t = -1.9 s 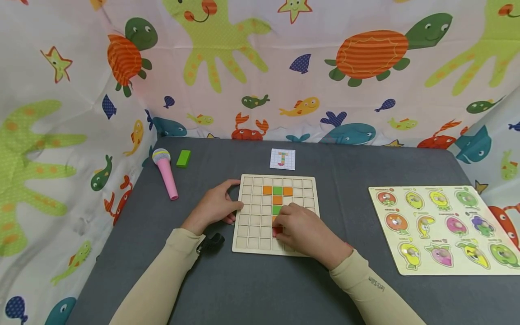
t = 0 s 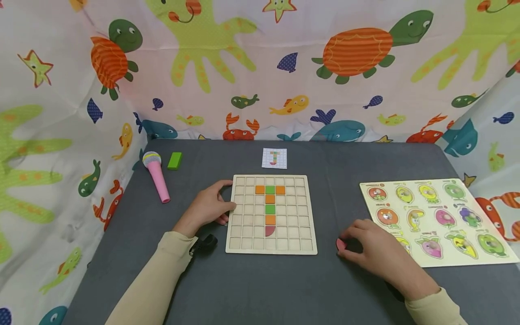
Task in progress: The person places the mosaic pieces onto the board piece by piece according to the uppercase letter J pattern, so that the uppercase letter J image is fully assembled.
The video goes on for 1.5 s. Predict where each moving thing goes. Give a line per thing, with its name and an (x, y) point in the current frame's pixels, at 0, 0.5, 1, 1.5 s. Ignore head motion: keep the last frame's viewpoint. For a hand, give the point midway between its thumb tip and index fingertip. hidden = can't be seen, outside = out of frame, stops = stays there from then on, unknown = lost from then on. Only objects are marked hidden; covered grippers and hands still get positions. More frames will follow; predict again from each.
pink quarter-circle mosaic piece: (340, 244) (337, 240) (296, 227) (261, 225)
right hand: (340, 245) (338, 242) (298, 229) (265, 228)

